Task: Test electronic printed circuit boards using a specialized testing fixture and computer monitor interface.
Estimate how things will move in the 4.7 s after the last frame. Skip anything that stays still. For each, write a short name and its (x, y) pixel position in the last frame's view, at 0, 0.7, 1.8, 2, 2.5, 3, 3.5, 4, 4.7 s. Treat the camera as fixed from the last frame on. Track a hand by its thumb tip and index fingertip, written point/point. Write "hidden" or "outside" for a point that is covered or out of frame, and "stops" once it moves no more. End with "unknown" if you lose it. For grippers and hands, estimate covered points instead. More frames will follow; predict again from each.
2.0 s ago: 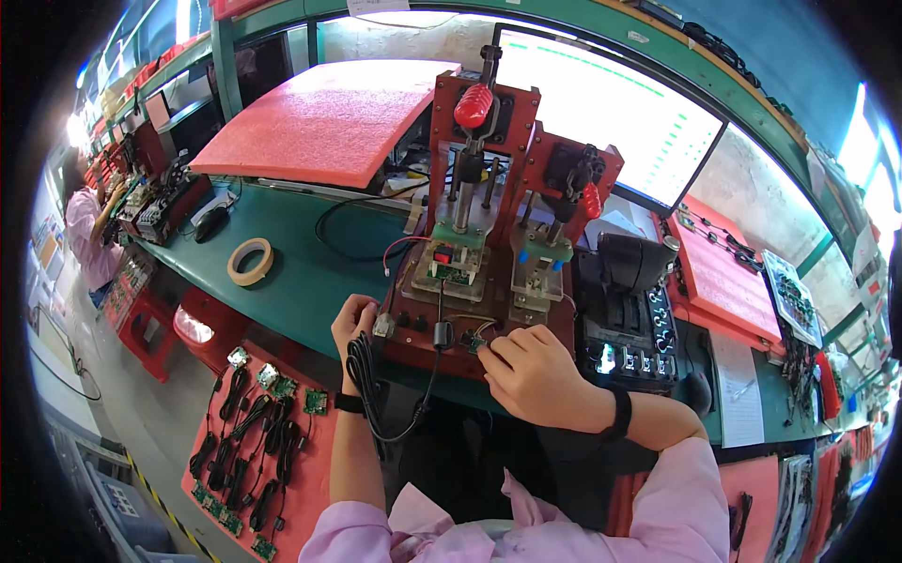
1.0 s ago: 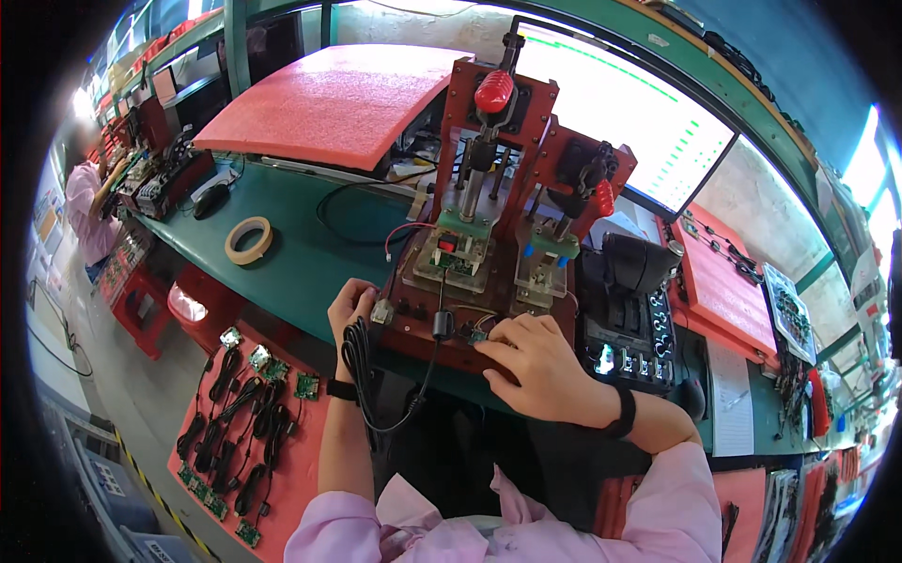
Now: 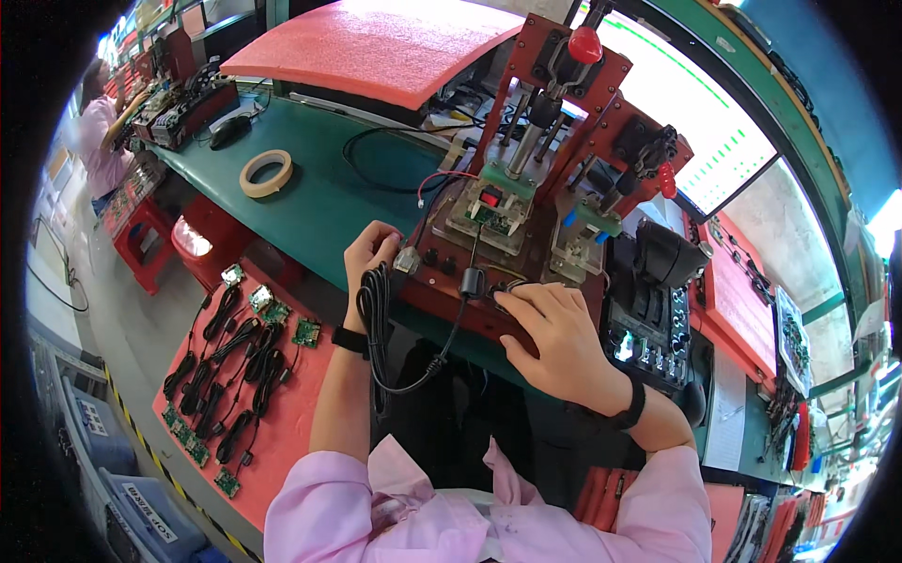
black bundled USB cable with circuit board: (375, 307) (363, 308) (347, 306) (348, 305) (360, 307) (361, 308) (358, 309) (360, 308) (367, 304)
right hand: (512, 340)/(506, 297) (503, 329)/(495, 295) (482, 304)/(481, 293) (487, 303)/(484, 293) (478, 291)/(478, 284) (484, 300)/(471, 292) (496, 314)/(470, 301) (494, 321)/(471, 295) (493, 290)/(484, 282)

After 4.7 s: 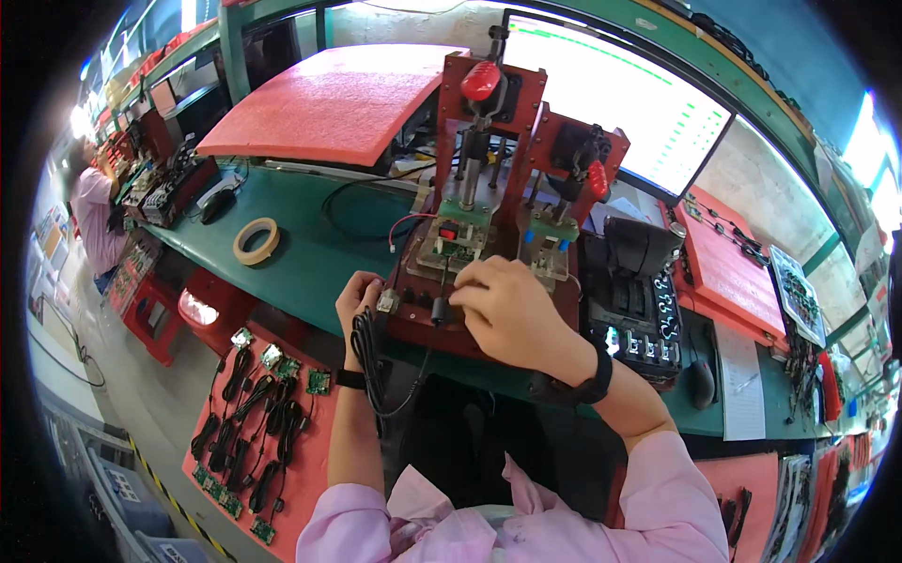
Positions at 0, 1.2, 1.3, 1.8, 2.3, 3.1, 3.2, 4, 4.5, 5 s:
black bundled USB cable with circuit board: (365, 346) (349, 349) stops
right hand: (468, 314)/(460, 308) (411, 302)/(396, 260) (411, 295)/(398, 255) (406, 294)/(392, 260) (408, 301)/(387, 268) (398, 293)/(399, 285) (397, 292)/(396, 284) (403, 300)/(397, 290) (401, 300)/(396, 293) (406, 313)/(406, 301)

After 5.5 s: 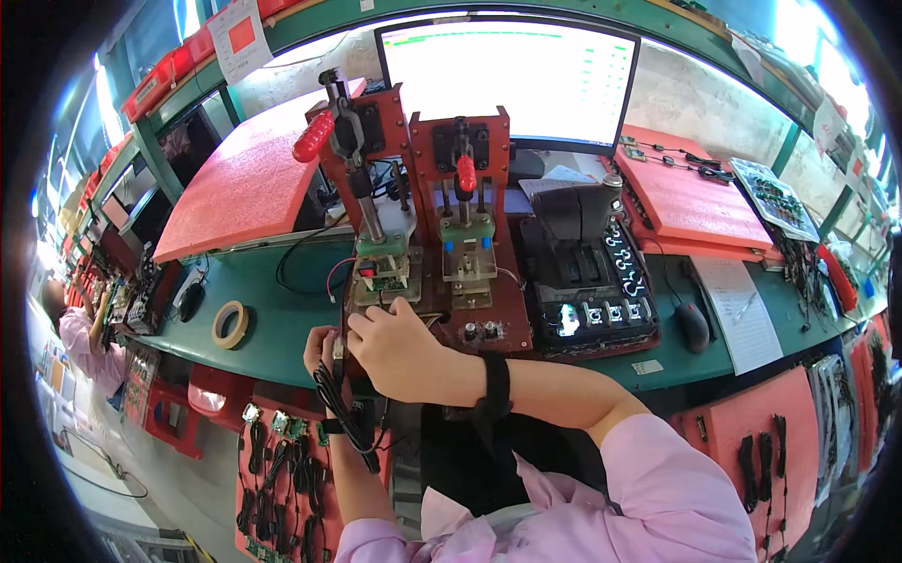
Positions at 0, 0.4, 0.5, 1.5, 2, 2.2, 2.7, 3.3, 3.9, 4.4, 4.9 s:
toggle clamp lever with long red grip: (314, 137) (314, 137) (314, 137) (273, 102) (279, 111) (290, 140) (301, 168) (300, 171) (311, 140) stops
left hand: (331, 332)/(338, 334) (333, 332)/(337, 333) (332, 331)/(337, 332) (329, 372)/(333, 385) (321, 372)/(329, 382) (314, 358)/(324, 364) (329, 322)/(335, 328) stops
right hand: (373, 363)/(365, 346) (368, 359)/(358, 340) (371, 358)/(363, 341) (248, 126)/(275, 127) (253, 128)/(269, 130) (268, 149)/(283, 150) (290, 182)/(291, 169) (287, 195)/(278, 175) (533, 184)/(541, 179) (524, 191)/(542, 198) (519, 191)/(544, 203)

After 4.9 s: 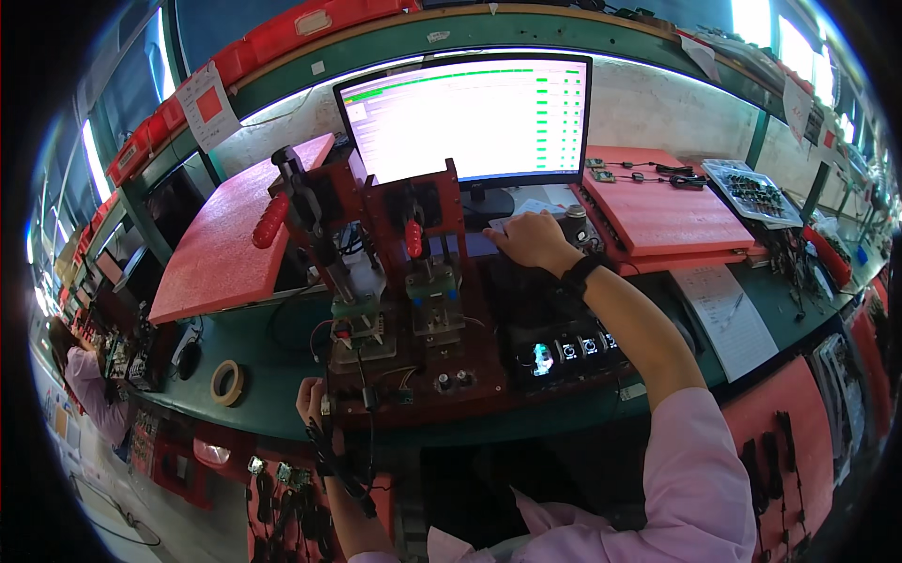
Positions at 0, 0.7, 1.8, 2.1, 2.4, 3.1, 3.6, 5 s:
right hand: (487, 234)/(515, 241) (487, 238)/(504, 236) (492, 233)/(509, 237) (491, 233)/(508, 238) (488, 235)/(504, 239) (651, 312)/(650, 301) (668, 347)/(673, 321) (667, 345)/(672, 321)

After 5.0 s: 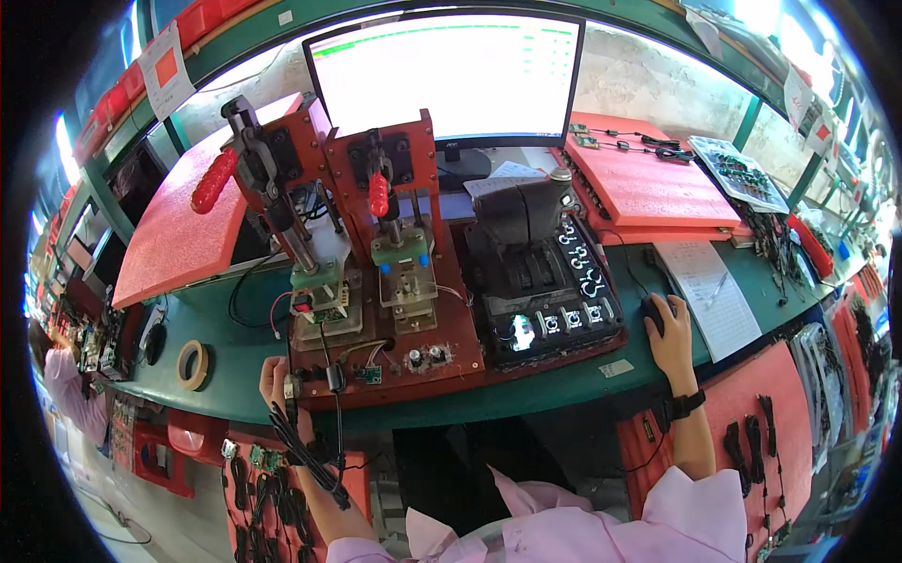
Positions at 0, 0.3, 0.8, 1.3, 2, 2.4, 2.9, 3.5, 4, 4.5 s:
black computer mouse: (655, 312) (657, 315) (655, 310) (651, 295) stops
right hand: (650, 320)/(656, 295) (651, 321)/(658, 297) (647, 318)/(655, 292) (642, 302)/(648, 277) (633, 307)/(649, 277) (642, 305)/(654, 276) (643, 303)/(646, 279) (644, 301)/(647, 279) (646, 309)/(651, 278) (642, 306)/(642, 279)

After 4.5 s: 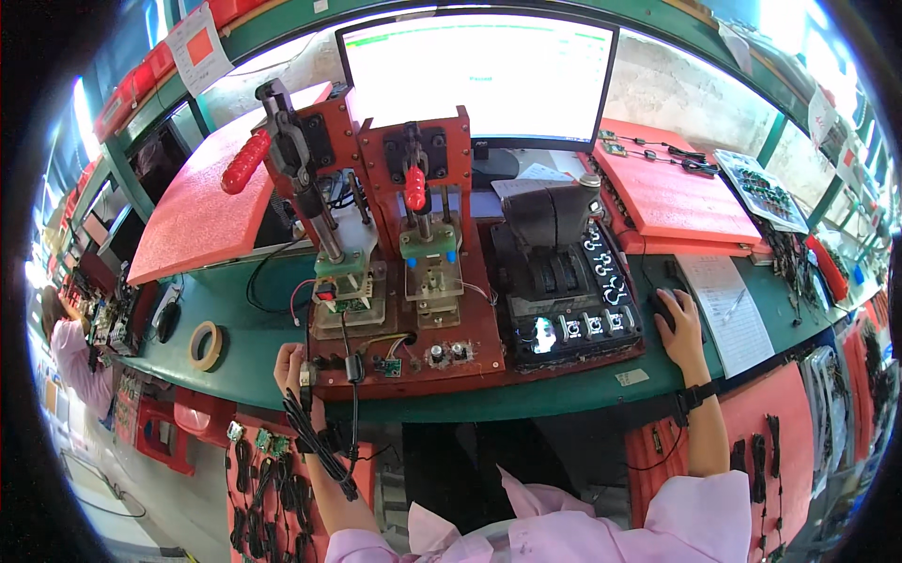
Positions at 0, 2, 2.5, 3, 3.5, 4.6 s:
black computer mouse: (665, 308) (665, 309) (665, 309) (665, 309) (664, 309) (669, 328)
left hand: (298, 346)/(304, 351) (296, 347)/(304, 352) (298, 347)/(306, 352) (295, 348)/(303, 354) (293, 347)/(302, 354) (295, 431)/(315, 418)
right hand: (660, 317)/(663, 290) (660, 318)/(662, 291) (661, 318)/(664, 291) (660, 317)/(663, 291) (659, 317)/(663, 290) (572, 336)/(553, 280)

